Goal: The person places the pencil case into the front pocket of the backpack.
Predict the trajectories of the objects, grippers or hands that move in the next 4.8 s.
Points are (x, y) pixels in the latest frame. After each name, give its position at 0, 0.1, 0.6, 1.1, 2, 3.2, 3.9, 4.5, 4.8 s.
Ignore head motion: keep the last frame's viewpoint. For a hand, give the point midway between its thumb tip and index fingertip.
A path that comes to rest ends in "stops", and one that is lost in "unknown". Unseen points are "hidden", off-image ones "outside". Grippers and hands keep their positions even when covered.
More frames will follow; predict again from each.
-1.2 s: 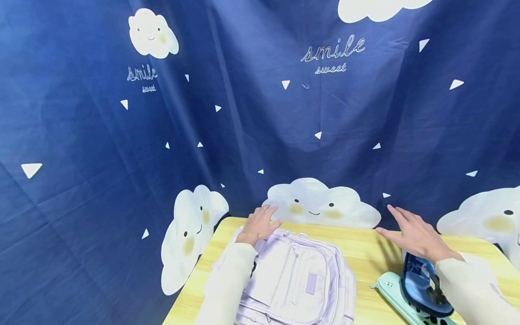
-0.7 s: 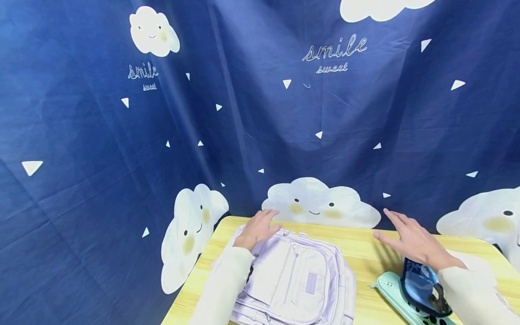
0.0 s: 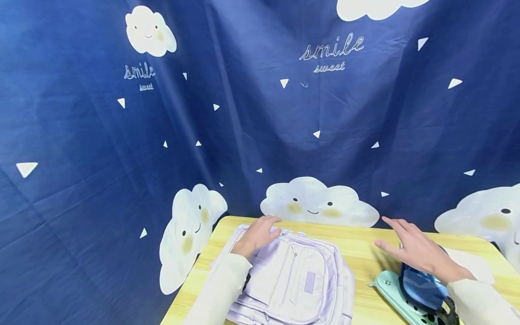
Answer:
left hand: (280, 226) (280, 226) (280, 233) (282, 238) (290, 249) (299, 268) (307, 280) (312, 286) (316, 291)
right hand: (379, 232) (379, 233) (381, 239) (381, 244) (385, 257) (392, 276) (398, 280) (404, 279) (404, 278)

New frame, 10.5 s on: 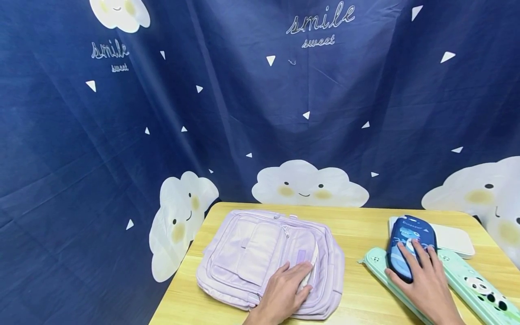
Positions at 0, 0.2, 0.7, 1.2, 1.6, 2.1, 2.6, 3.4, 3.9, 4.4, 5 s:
left hand: (310, 278) (309, 276) (302, 266) (293, 257) (286, 252) (277, 247) (267, 241) stops

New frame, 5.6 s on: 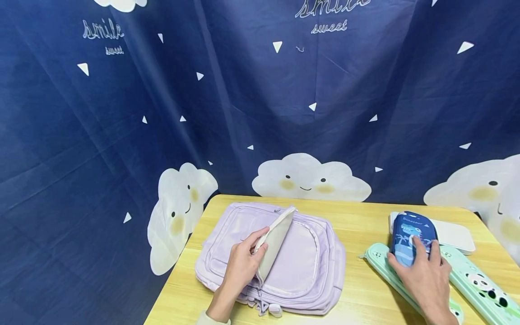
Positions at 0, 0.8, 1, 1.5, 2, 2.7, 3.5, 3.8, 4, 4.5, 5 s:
blue dinosaur pencil case: (415, 245) (410, 243) (407, 243) (392, 249) (370, 260) (343, 270) (313, 276) (306, 275) stops
right hand: (404, 246) (404, 249) (401, 249) (388, 258) (368, 272) (346, 287) (316, 293) (310, 291) (308, 290) (307, 289) (311, 283)

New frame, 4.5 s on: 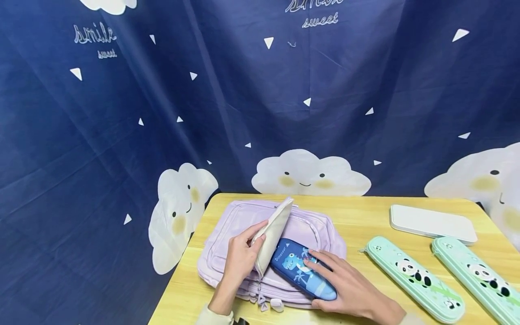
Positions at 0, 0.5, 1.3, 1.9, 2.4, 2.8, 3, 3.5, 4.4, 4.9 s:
blue dinosaur pencil case: (301, 269) (302, 270) (299, 265) (288, 260) (285, 260) (287, 260) (288, 260) (284, 259) (279, 258) (278, 257)
right hand: (306, 284) (310, 279) (308, 276) (294, 266) (289, 266) (301, 267) (304, 268) (296, 266) (281, 262) (280, 262)

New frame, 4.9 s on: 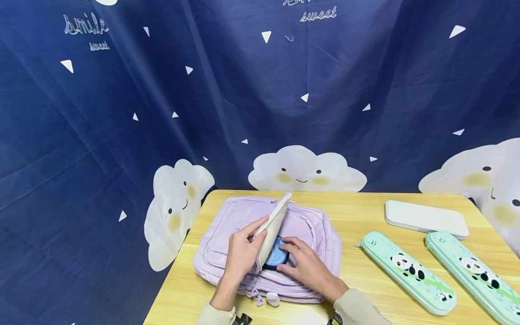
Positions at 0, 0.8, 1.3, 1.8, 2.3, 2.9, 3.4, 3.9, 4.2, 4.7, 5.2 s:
left hand: (266, 224) (267, 223) (274, 218) (283, 211) (291, 210) (288, 210) (279, 206) (272, 204) (269, 204) (264, 204) (262, 204)
right hand: (277, 258) (303, 264) (339, 257) (362, 257) (381, 262) (398, 268) (412, 273) (418, 275) (417, 279) (417, 280) (422, 276)

